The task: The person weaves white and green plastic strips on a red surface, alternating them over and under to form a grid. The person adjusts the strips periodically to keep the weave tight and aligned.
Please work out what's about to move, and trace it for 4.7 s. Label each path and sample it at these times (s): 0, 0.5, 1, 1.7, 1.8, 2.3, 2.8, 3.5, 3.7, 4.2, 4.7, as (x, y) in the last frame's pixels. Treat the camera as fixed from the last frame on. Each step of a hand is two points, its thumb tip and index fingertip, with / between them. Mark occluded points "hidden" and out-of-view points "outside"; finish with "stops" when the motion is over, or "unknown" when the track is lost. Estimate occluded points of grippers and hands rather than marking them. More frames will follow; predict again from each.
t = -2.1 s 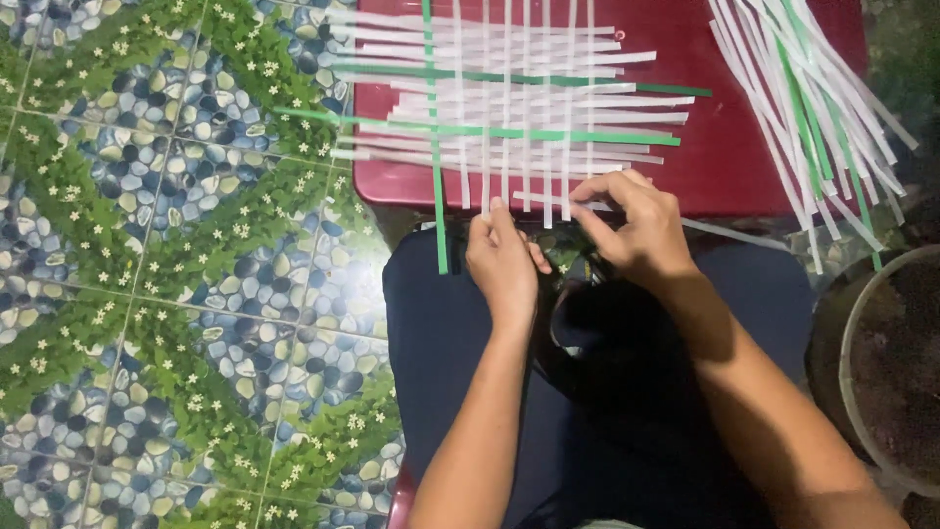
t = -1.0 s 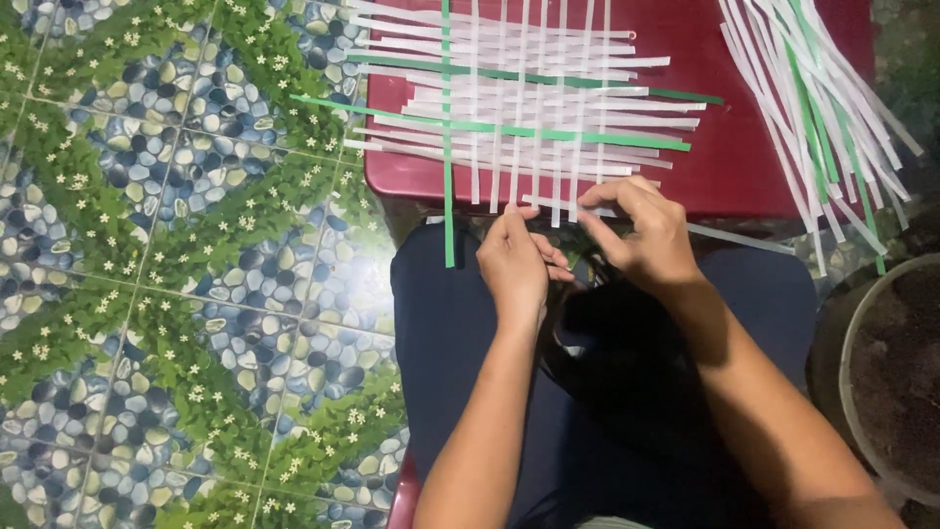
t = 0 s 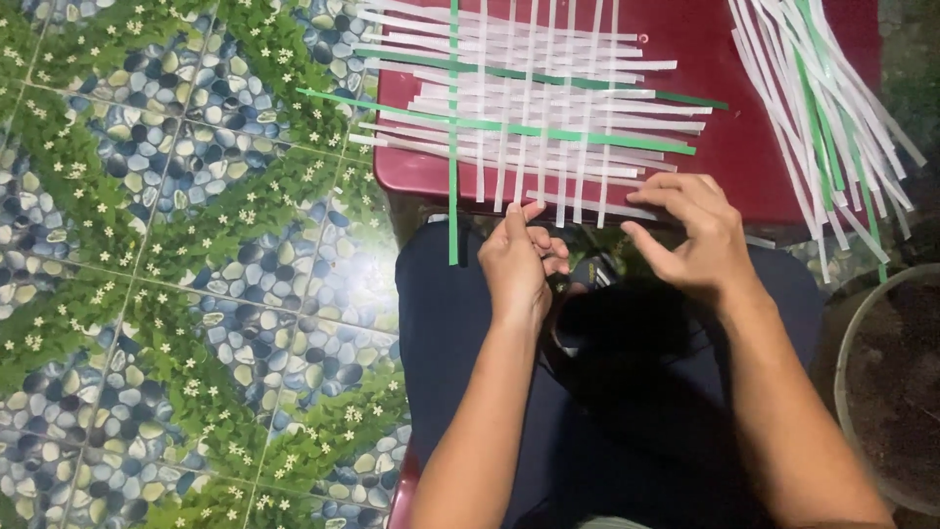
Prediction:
white plastic strip: (651, 216) (652, 211) (650, 207) (646, 205) (644, 204) (644, 201) (642, 198) (627, 198) (626, 198) (621, 198) (617, 198)
left hand: (511, 209)/(542, 207) (510, 218)/(541, 215) (509, 216)/(503, 216) (508, 216)/(509, 208) (498, 214)/(507, 214) (507, 201)/(492, 208) (488, 208)/(493, 202) (491, 207)/(492, 204) (491, 205)/(492, 203) (493, 200)/(491, 206) (490, 198)/(485, 206)
right hand: (627, 222)/(631, 201) (624, 210)/(625, 198) (619, 208)/(618, 200) (616, 207)/(615, 196) (615, 206)/(615, 196) (612, 203)/(613, 196) (606, 200)/(607, 193) (595, 196)/(595, 190) (594, 195)/(594, 192) (591, 196)/(589, 193) (588, 193)/(586, 189)

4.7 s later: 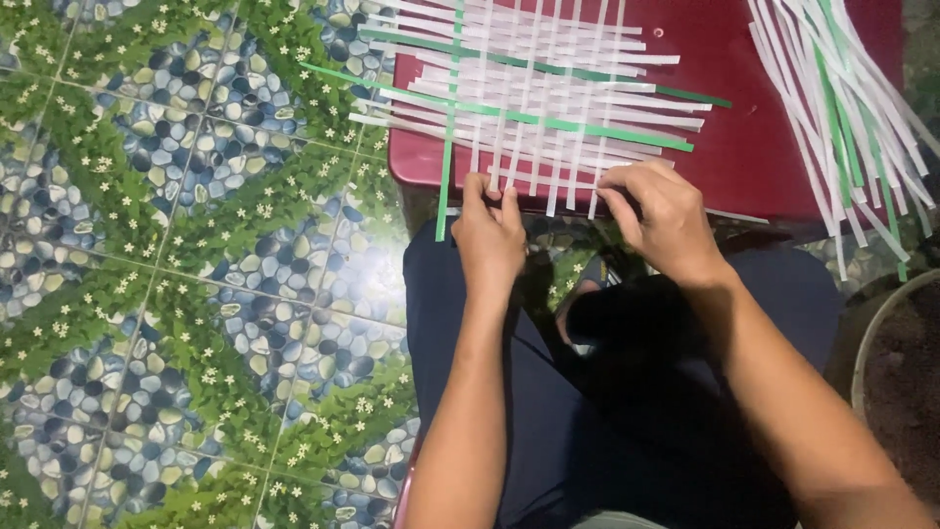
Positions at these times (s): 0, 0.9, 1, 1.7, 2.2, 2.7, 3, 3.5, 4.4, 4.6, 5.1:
white plastic strip: (632, 193) (608, 193) (603, 192) (602, 190) (600, 189) (601, 192) (602, 191) (603, 191) stops
left hand: (504, 192)/(499, 200) (506, 193)/(503, 200) (508, 193)/(504, 200) (488, 198)/(467, 243) (468, 206)/(390, 180) (444, 218)/(421, 204) (441, 220)/(441, 230) (470, 209)/(412, 208) (455, 213)/(448, 226) (453, 209)/(448, 225) (452, 216)/(459, 231)
right hand: (603, 188)/(600, 184) (582, 192)/(581, 189) (579, 191)/(577, 187) (583, 190)/(579, 187) (580, 189)/(578, 186) (622, 207)/(621, 194) (622, 202)/(619, 194) (615, 195)/(616, 187) (626, 192)/(631, 182) (630, 189)/(636, 187) (630, 188)/(638, 186)

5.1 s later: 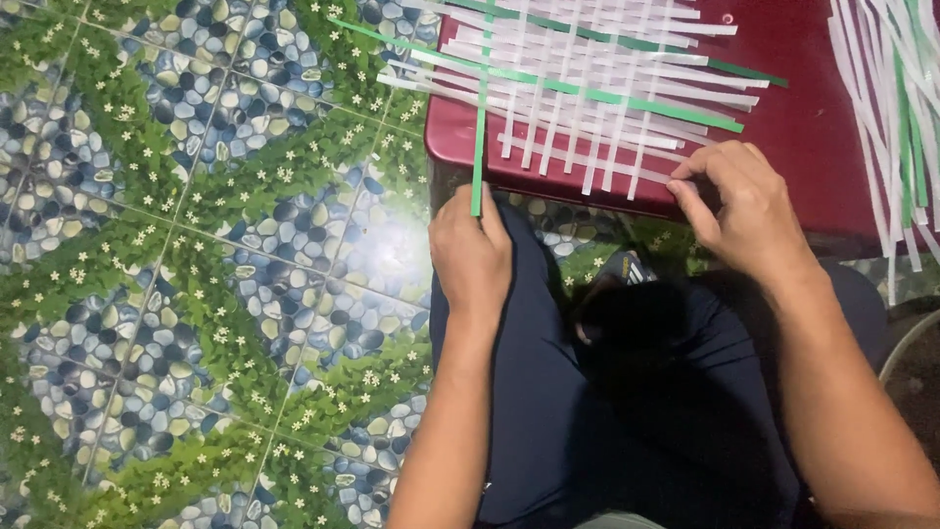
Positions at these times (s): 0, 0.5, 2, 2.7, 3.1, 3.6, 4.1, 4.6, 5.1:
white plastic strip: (643, 173) (639, 174) (599, 157) (593, 149) (592, 148) (585, 149) stops
left hand: (482, 195)/(487, 211) (593, 205)/(535, 157) (597, 220)/(543, 165) stops
right hand: (672, 181)/(682, 179) (669, 182)/(677, 179) (628, 170)/(629, 160) (618, 157)/(626, 149) (587, 156)/(600, 116) (582, 160)/(590, 47) (577, 166)/outside (578, 159)/outside (581, 155)/(577, 1)

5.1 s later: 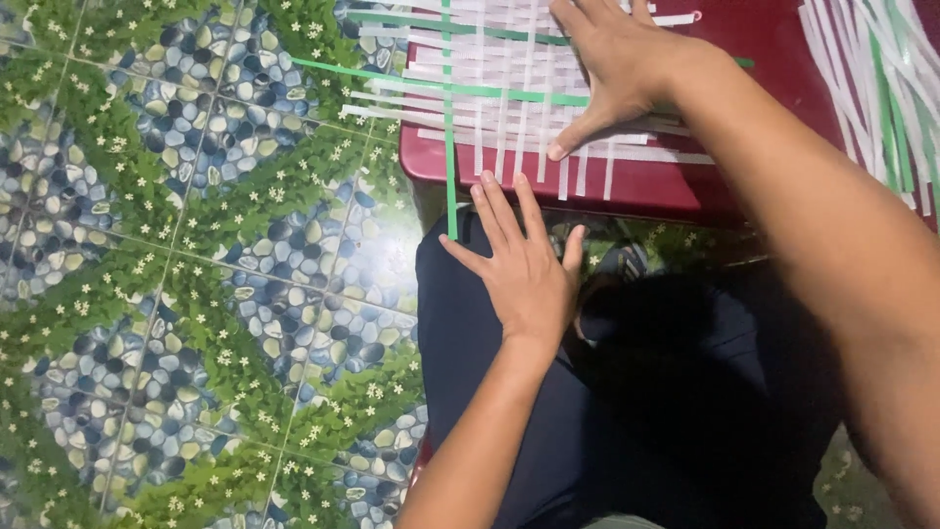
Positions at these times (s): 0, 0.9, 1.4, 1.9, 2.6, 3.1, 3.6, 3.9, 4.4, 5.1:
white plastic strip: (561, 148) (562, 146) (566, 151) (575, 149) (564, 145) (571, 145) (575, 148) (575, 148) (574, 151) (575, 163)
left hand: (582, 223)/(518, 174) (612, 185)/(529, 138) (606, 188)/(535, 137) (612, 191)/(535, 137) (615, 190)/(540, 139) (611, 172)/(548, 122) (596, 154)/(536, 100) (590, 152)/(531, 99) stops
right hand: (560, 161)/(544, 8) (564, 157)/outside (690, 107)/(721, 18) (729, 204)/(767, 148) (694, 193)/(719, 151) (628, 153)/(666, 55) (598, 173)/outside (596, 161)/outside (595, 159)/(593, 2) (547, 14)/outside

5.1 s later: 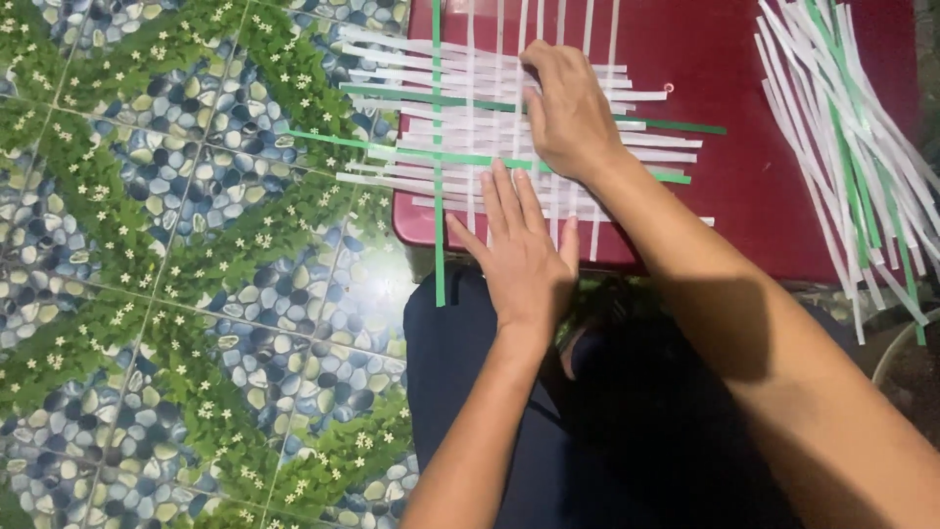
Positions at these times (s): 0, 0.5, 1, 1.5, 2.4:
left hand: (571, 215)/(519, 168) (575, 215)/(521, 171) (582, 229)/(528, 183) (590, 241)/(541, 192) (578, 301)/(551, 251)
right hand: (533, 90)/(526, 64) (536, 93)/(535, 79) (537, 99)/(535, 82) (683, 75)/(686, 42) (754, 135)/(759, 114)

